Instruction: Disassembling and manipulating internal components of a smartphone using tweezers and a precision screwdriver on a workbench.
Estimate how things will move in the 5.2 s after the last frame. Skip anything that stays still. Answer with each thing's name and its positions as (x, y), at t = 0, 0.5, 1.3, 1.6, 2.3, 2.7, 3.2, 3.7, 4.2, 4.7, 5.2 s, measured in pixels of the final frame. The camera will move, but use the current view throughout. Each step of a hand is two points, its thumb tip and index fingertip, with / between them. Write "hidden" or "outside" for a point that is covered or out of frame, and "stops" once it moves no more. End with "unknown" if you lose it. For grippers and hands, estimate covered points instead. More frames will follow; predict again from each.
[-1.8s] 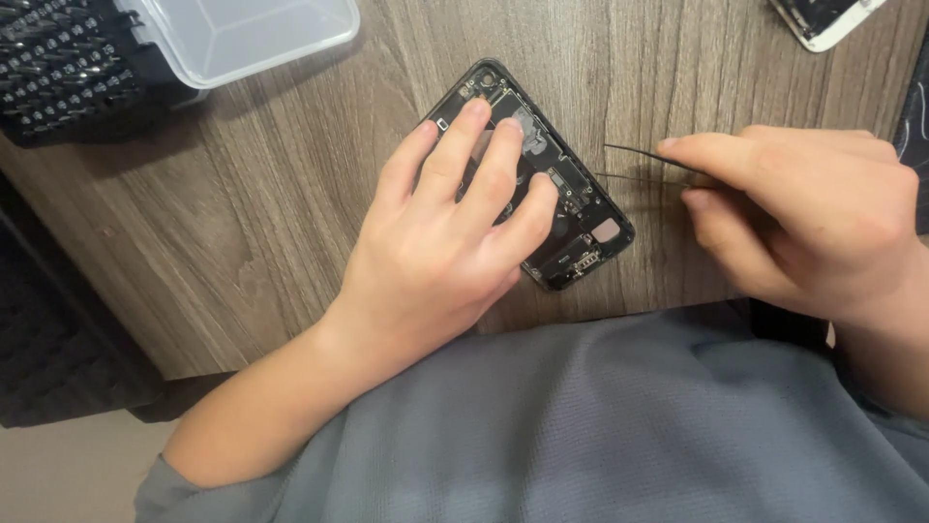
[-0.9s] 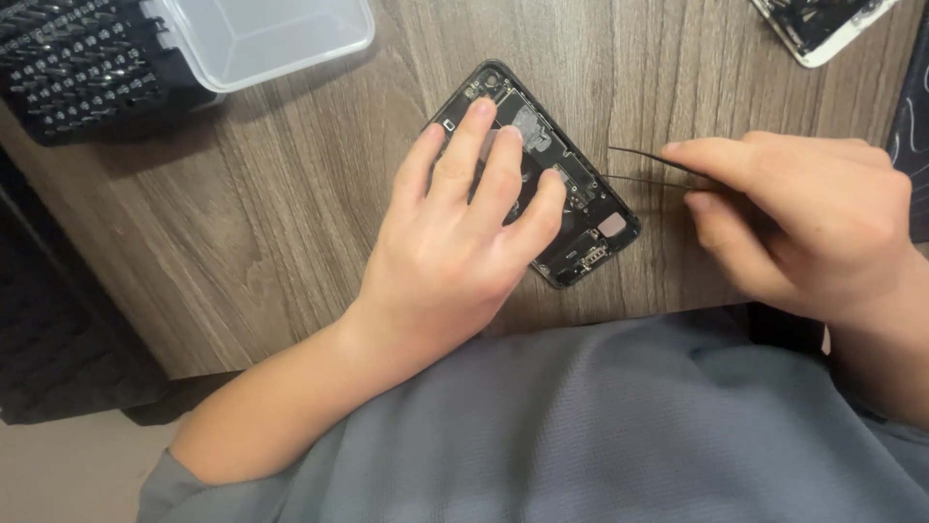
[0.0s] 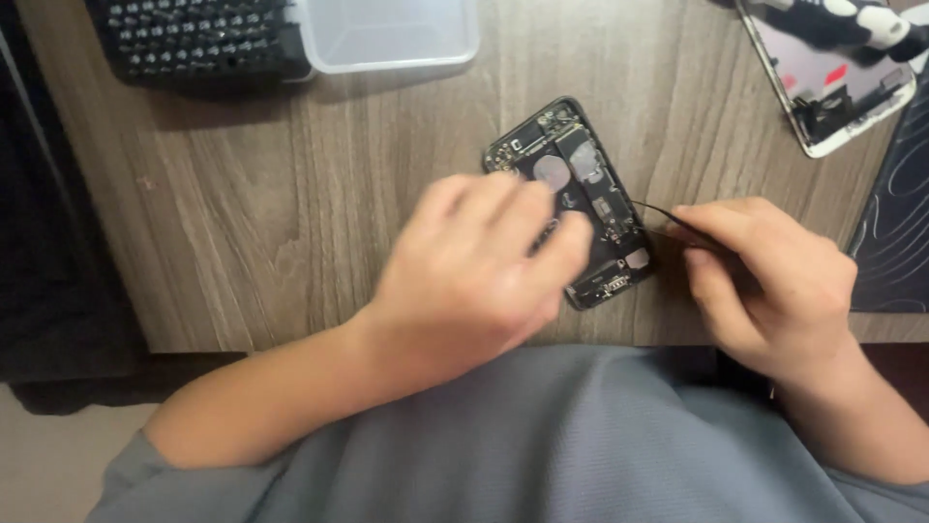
opened black smartphone body: (569, 200) (526, 216) (550, 213) (555, 217) (532, 234) (531, 240) (535, 248) stops
black curved tweezers: (704, 241) (667, 252) (688, 91) (677, 94) (621, 173) (617, 176) (623, 174) (623, 182) stops
left hand: (550, 242)/(572, 222) (472, 242)/(464, 227) (517, 189)/(535, 131) (522, 165)/(538, 136) (532, 197)/(518, 158) (530, 201)/(522, 156) (523, 152)/(517, 180) (540, 146)/(524, 185) (530, 166)/(523, 187) (523, 159)/(523, 190) (535, 157)/(527, 184)
right hand: (699, 242)/(683, 216) (652, 260)/(626, 232) (688, 101)/(674, 67) (677, 103)/(655, 75) (650, 164)/(617, 162) (646, 163)/(615, 168) (647, 165)/(622, 168) (650, 178)/(622, 173) (646, 178)/(616, 176) (646, 174)/(618, 173) (646, 183)/(615, 176)

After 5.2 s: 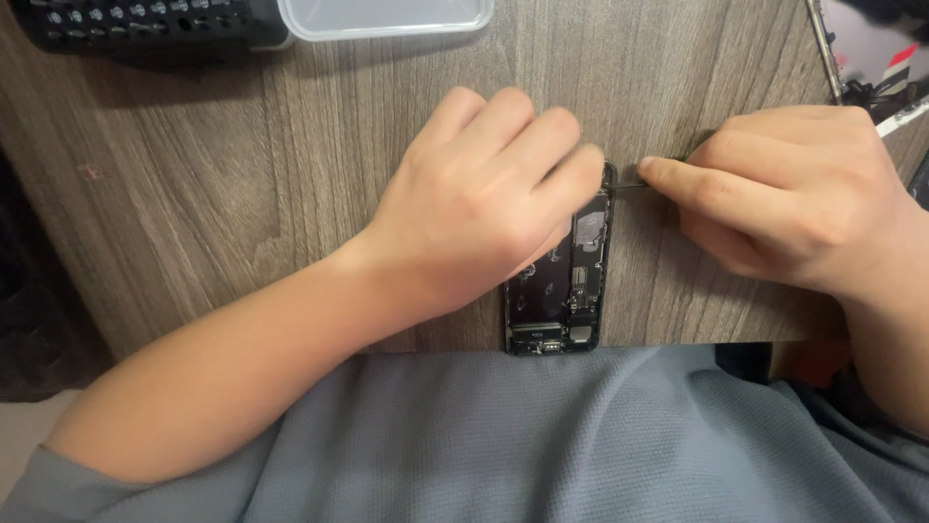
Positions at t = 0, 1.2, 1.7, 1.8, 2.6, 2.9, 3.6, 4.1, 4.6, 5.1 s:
opened black smartphone body: (557, 259) (578, 262) (591, 262) (595, 261) (602, 268) (596, 263) (572, 262) (558, 260) stops
left hand: (562, 151)/(551, 183) (576, 159)/(551, 205) (585, 164)/(572, 196) (595, 166)/(582, 190) (604, 184)/(593, 199) (610, 200)/(600, 193) (555, 174)/(568, 180) (587, 260)/(584, 164) (600, 239)/(580, 169) (598, 239)/(573, 172)

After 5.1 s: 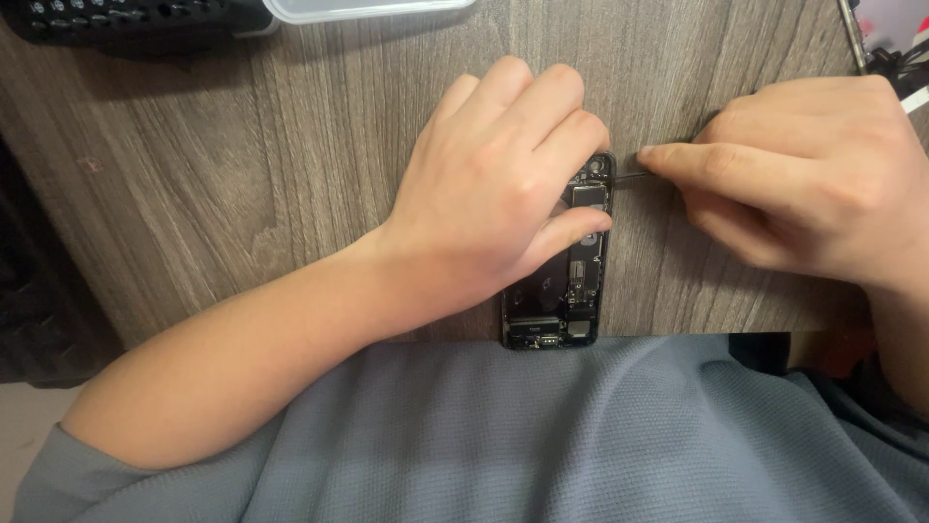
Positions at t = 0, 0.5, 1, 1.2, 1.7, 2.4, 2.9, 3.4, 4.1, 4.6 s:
black curved tweezers: (653, 174) (657, 171) (655, 172) (654, 173) (653, 174) (674, 158) (699, 134) (695, 132) (664, 156) (660, 161)
left hand: (603, 226)/(573, 156) (558, 188)/(584, 154) (557, 186)/(576, 160) (564, 167)/(578, 157) (584, 152)/(572, 155) (581, 164)/(567, 164) (575, 169)/(566, 169) (570, 178)/(557, 167) (497, 138)/(496, 150) (494, 152)/(490, 158)
right hand: (674, 166)/(643, 158) (682, 154)/(647, 151) (678, 156)/(644, 154) (674, 158)/(644, 155) (674, 164)/(641, 157) (691, 159)/(653, 142) (708, 129)/(674, 118) (708, 118)/(673, 114) (691, 145)/(657, 143) (689, 148)/(657, 150)

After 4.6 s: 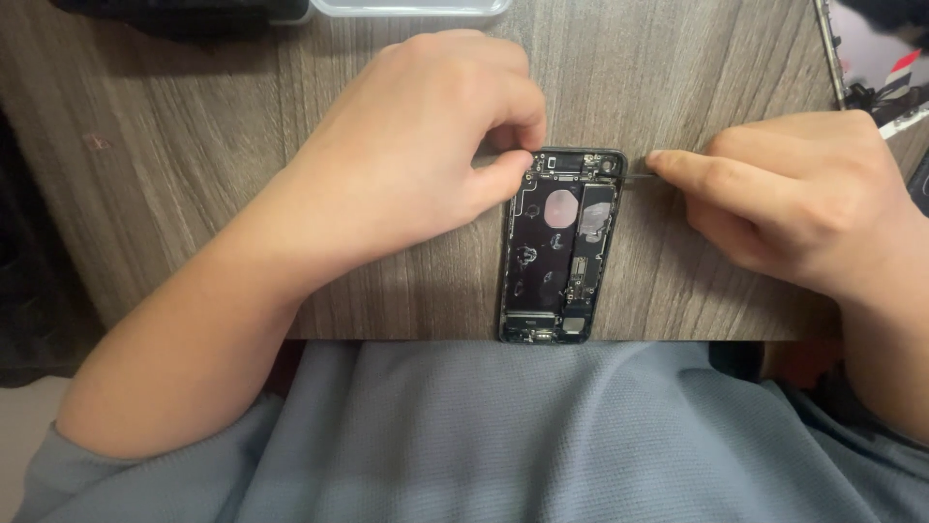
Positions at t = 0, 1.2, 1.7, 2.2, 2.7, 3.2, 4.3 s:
opened black smartphone body: (559, 244) (568, 247) (567, 248) (563, 247) (561, 245) (558, 244) (553, 216)
black curved tweezers: (662, 177) (667, 165) (665, 165) (668, 162) (670, 160) (670, 159) (818, 136)
left hand: (511, 160)/(509, 165) (557, 180)/(531, 154) (550, 174)/(533, 158) (527, 163)/(535, 153) (524, 160)/(536, 150) (538, 178)/(548, 116) (529, 174)/(500, 132)
right hand: (688, 166)/(659, 166) (695, 161)/(663, 154) (695, 159)/(662, 156) (704, 157)/(664, 156) (699, 153)/(662, 149) (696, 153)/(661, 146) (828, 159)/(811, 100)

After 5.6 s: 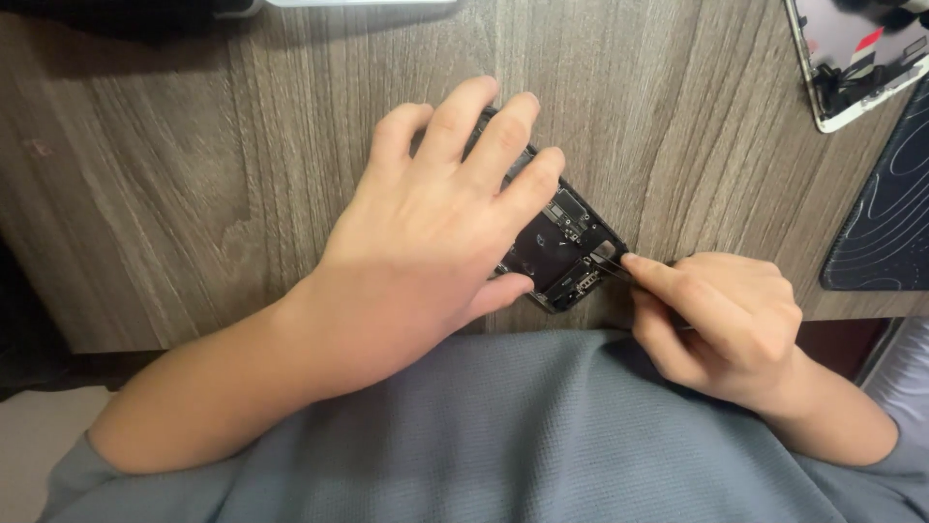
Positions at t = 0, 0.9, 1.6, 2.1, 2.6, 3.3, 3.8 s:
opened black smartphone body: (525, 209) (525, 209) (524, 209) (525, 209) (525, 208) (526, 208) (574, 177)
black curved tweezers: (646, 288) (648, 277) (651, 278) (645, 273) (644, 271) (661, 266) (676, 259)
left hand: (515, 283)/(542, 158) (513, 282)/(544, 157) (512, 281)/(545, 159) (512, 281)/(545, 159) (514, 280)/(543, 158) (502, 277)/(550, 154) (554, 170)/(568, 140)
right hand: (643, 281)/(626, 263) (650, 276)/(625, 260) (651, 274)/(628, 257) (646, 271)/(623, 255) (644, 269)/(622, 254) (659, 266)/(640, 247) (667, 263)/(655, 236)

